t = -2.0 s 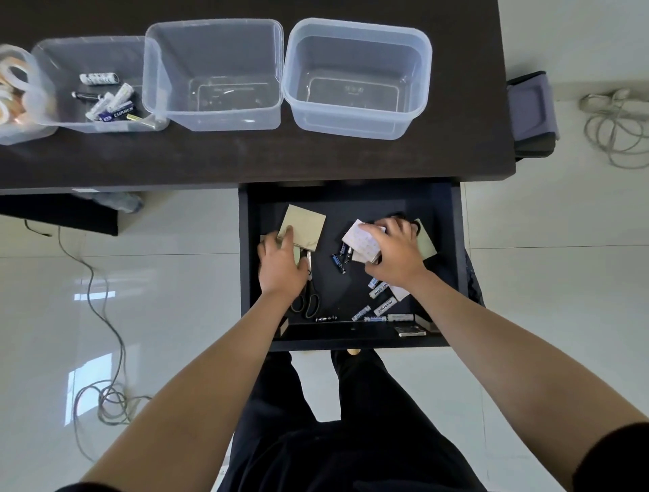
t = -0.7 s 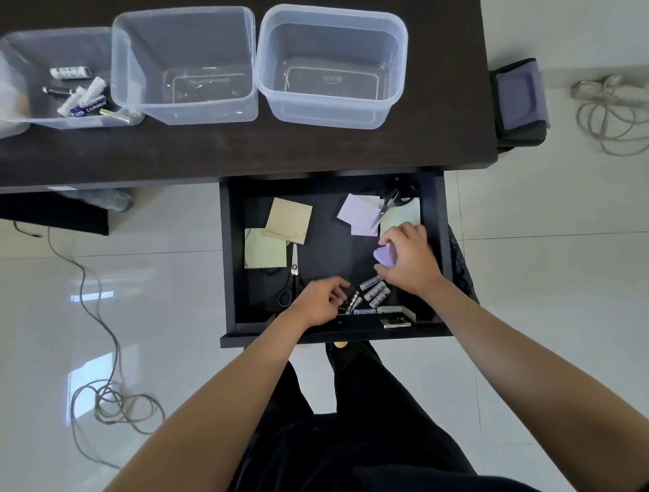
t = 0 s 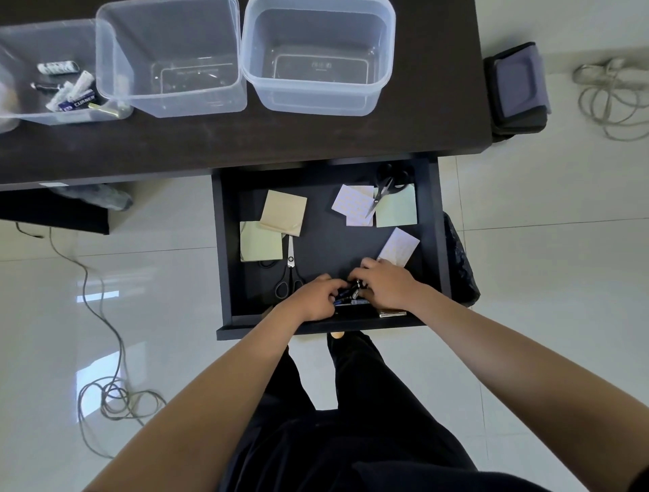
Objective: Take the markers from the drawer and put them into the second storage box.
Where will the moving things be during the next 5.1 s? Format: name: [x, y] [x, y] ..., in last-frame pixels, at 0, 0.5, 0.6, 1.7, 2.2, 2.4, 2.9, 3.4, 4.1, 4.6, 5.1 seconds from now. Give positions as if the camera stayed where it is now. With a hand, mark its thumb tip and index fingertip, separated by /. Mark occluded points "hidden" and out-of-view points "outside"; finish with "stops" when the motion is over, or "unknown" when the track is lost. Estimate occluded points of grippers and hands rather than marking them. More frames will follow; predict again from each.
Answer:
handful of white and dark markers: [361, 292] [360, 296] [361, 296] [339, 234] [97, 103] [68, 66] [76, 64] [70, 78] stops
handful of dark markers: [344, 295] [343, 301] [344, 301] [299, 245] [54, 97] [46, 78] [78, 92] stops
small bunch of blue-black markers: [318, 301] [318, 301] [318, 301] [318, 301] [318, 301] [318, 301] [318, 301] [318, 301] [327, 300] [331, 293] [336, 297]
small bunch of white markers: [374, 300] [374, 300] [374, 300] [374, 300] [374, 300] [374, 300] [374, 300] [374, 300] [374, 300] [366, 300] [350, 300]
left hand: [328, 298]/[347, 285] [336, 302]/[345, 301] [337, 304]/[345, 301] [294, 251]/[295, 249] [11, 96]/[13, 90] outside [9, 92]/[17, 74] [231, 217]/[242, 213] [320, 296]/[311, 310] [321, 294]/[324, 284] [330, 301]/[338, 290]
right hand: [359, 290]/[350, 278] [359, 302]/[356, 298] [358, 303]/[358, 300] [317, 232]/[316, 236] [15, 92]/[31, 98] outside/[12, 63] [26, 38]/[23, 34] [266, 214]/[263, 213] [399, 287]/[395, 293] [389, 290]/[383, 292] [361, 299]/[351, 301]

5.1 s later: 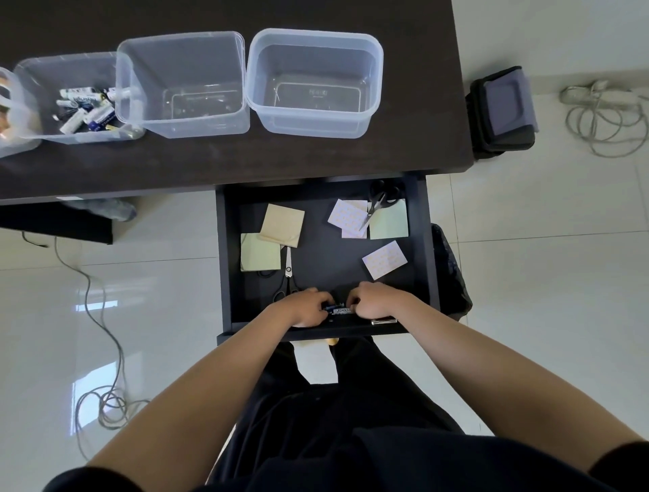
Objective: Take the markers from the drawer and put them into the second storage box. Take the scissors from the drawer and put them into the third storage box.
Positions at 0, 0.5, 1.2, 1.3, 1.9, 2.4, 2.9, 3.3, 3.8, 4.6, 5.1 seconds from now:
small bunch of blue-black markers: [332, 306] [333, 306] [316, 286] [305, 276] [86, 134] [87, 107] [84, 124] stops
small bunch of white markers: [345, 309] [342, 311] [341, 277] [333, 268] [131, 140] [105, 91] [100, 103] [89, 105] stops
bunch of black-handled scissors: [288, 276] [288, 276] [288, 276] [288, 276] [288, 276] [288, 276] [288, 276] [288, 276] [288, 276] [298, 282] [313, 283]
black-handled scissors: [376, 203] [376, 203] [376, 203] [376, 203] [376, 203] [376, 203] [376, 203] [376, 203] [376, 203] [361, 236] [365, 242]
yellow-green sticky note pad: [260, 253] [260, 253] [260, 253] [260, 253] [260, 253] [260, 253] [260, 253] [260, 253] [260, 253] [299, 253] [318, 239]
left hand: [325, 310]/[333, 299] [330, 313]/[326, 309] [310, 298]/[309, 295] [298, 288]/[296, 284] [59, 141]/[49, 138] [41, 112]/[48, 111] [32, 120]/[36, 103] [168, 219]/[179, 209] [274, 282]/[266, 245] [298, 288]/[279, 263] [323, 287]/[295, 246]
right hand: [355, 308]/[346, 310] [349, 312]/[354, 316] [343, 281]/[346, 284] [333, 273]/[333, 274] [80, 138]/[90, 144] [61, 83]/[55, 75] [61, 85]/[49, 78] [186, 204]/[188, 206] [313, 270]/[312, 263] [366, 249]/[358, 229] [367, 254]/[377, 235]

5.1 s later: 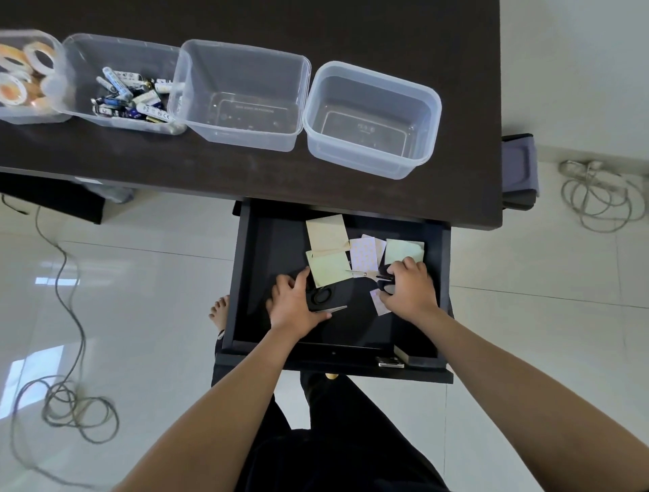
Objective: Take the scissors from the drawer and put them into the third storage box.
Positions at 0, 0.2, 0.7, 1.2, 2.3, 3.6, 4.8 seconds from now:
bunch of black-handled scissors: [320, 309] [322, 308] [331, 299] [334, 300] [305, 293] [235, 84] [238, 111]
black-handled scissors: [377, 277] [375, 281] [378, 290] [377, 293] [357, 286] [287, 84] [261, 114]
left hand: [329, 315]/[307, 268] [328, 313]/[310, 281] [353, 309]/[309, 286] [344, 322]/[325, 287] [296, 323]/[291, 281] [210, 101]/[209, 66] [235, 248]/[240, 195]
right hand: [379, 289]/[390, 272] [374, 293]/[389, 280] [375, 303]/[389, 288] [373, 311]/[388, 294] [355, 305]/[369, 284] [256, 94]/[286, 63] [264, 255]/[278, 241]

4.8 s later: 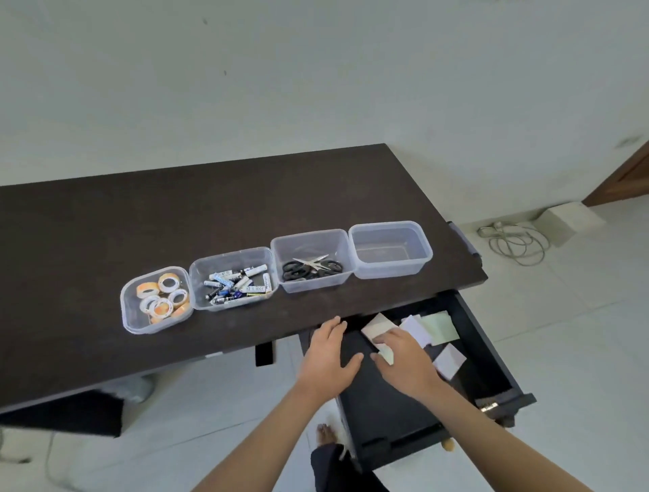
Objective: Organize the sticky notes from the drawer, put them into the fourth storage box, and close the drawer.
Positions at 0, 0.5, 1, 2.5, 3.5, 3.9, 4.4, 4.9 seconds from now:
yellow sticky note pad: [378, 329] [378, 329] [381, 331] [387, 361] [387, 361] [379, 364] [398, 367] [416, 367]
yellow-green sticky note pad: [385, 352] [385, 352] [404, 356] [421, 386] stops
lavender sticky note pad: [415, 331] [415, 331] [413, 334] [431, 394] [408, 387] [383, 386] [382, 367] [401, 361]
pink sticky note pad: [415, 324] [415, 324] hidden [425, 382] [404, 395] [389, 409] [389, 390] [396, 381]
left hand: [362, 350]/[344, 316] [400, 362]/[379, 335] [405, 365]/[392, 329] [426, 385]/[422, 375] [413, 395]/[399, 381] [391, 417]/[381, 389] [395, 403]/[379, 371] [412, 396]/[389, 362]
right hand: [372, 352]/[373, 340] [421, 368]/[418, 350] [419, 346]/[410, 314] [431, 376]/[430, 371] [411, 384]/[411, 377] [387, 371]/[385, 356] [402, 378]/[398, 367] [419, 379]/[412, 364]

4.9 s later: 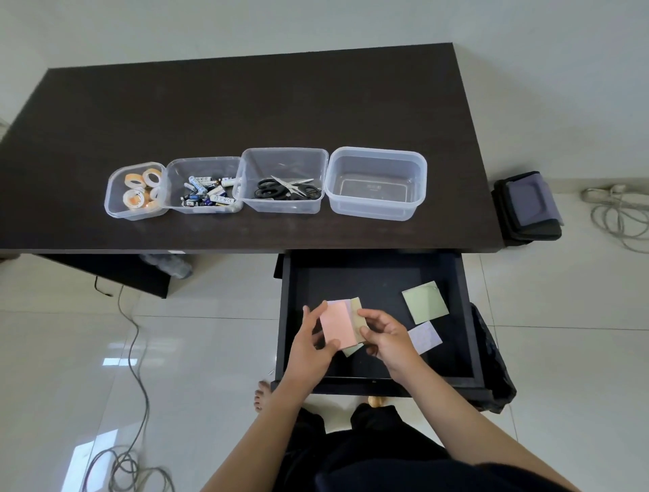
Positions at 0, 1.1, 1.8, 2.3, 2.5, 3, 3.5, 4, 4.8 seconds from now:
yellow sticky note pad: [354, 318] [323, 338] [355, 317] [367, 309] [365, 309] [365, 306] [368, 305] [365, 307] [366, 311]
yellow-green sticky note pad: [352, 349] [346, 332] [363, 321] [372, 313] [369, 314] [368, 311] [372, 310] [369, 312] [367, 319]
lavender sticky note pad: [344, 307] [306, 329] [340, 300] [352, 294] [350, 296] [351, 289] [347, 290] [343, 292] [338, 295]
pink sticky note pad: [339, 325] [307, 344] [339, 320] [351, 312] stops
left hand: [339, 343]/[329, 304] [306, 361]/[303, 327] [337, 337]/[335, 300] [350, 328]/[344, 291] [351, 329]/[344, 293] [352, 327]/[324, 283] [344, 317]/[327, 284] [342, 315]/[332, 287] [344, 329]/[342, 295]
right hand: [360, 330]/[355, 314] [351, 347]/[349, 323] [372, 308]/[365, 293] [380, 300]/[373, 286] [366, 307]/[365, 291] [366, 300]/[363, 283] [361, 307]/[360, 288] [356, 304]/[356, 285] [424, 299]/[431, 295]

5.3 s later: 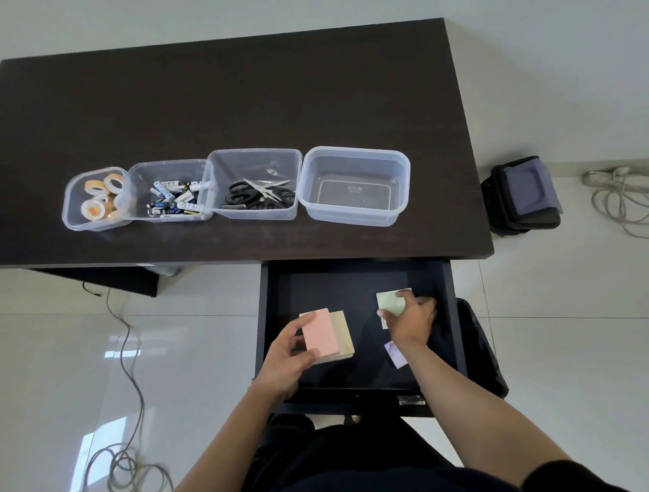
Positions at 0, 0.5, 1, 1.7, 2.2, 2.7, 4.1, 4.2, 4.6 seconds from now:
yellow sticky note pad: [341, 335] [348, 335] [352, 335] [365, 322] [355, 310] [357, 317] [349, 327] [350, 329] [354, 343]
yellow-green sticky note pad: [341, 345] [348, 346] [353, 346] [364, 335] [357, 328] [355, 335] [350, 341] [351, 343] [355, 351]
green sticky note pad: [393, 305] [376, 310] [381, 316] [377, 319] [355, 343] [352, 349] [344, 358] [346, 360] [354, 363]
lavender sticky note pad: [312, 318] [318, 316] [320, 313] [332, 305] hidden hidden [329, 311] [330, 313] [337, 322]
pink sticky note pad: [319, 334] [326, 333] [329, 331] [340, 321] [331, 313] [333, 321] [324, 331] [325, 331] [326, 348]
left hand: [318, 353]/[316, 317] [324, 354]/[324, 316] [326, 355]/[327, 316] [341, 348]/[335, 308] [338, 334]/[324, 297] [335, 345]/[326, 304] [321, 351]/[322, 300] [322, 352]/[324, 301] [320, 368]/[330, 310]
right hand: [379, 312]/[393, 298] [385, 311]/[387, 290] [383, 318]/[386, 297] [378, 324]/[381, 305] [371, 328]/[364, 305] [354, 330]/[367, 298] [335, 367]/[349, 305] [336, 369]/[352, 307] [336, 380]/[351, 316]

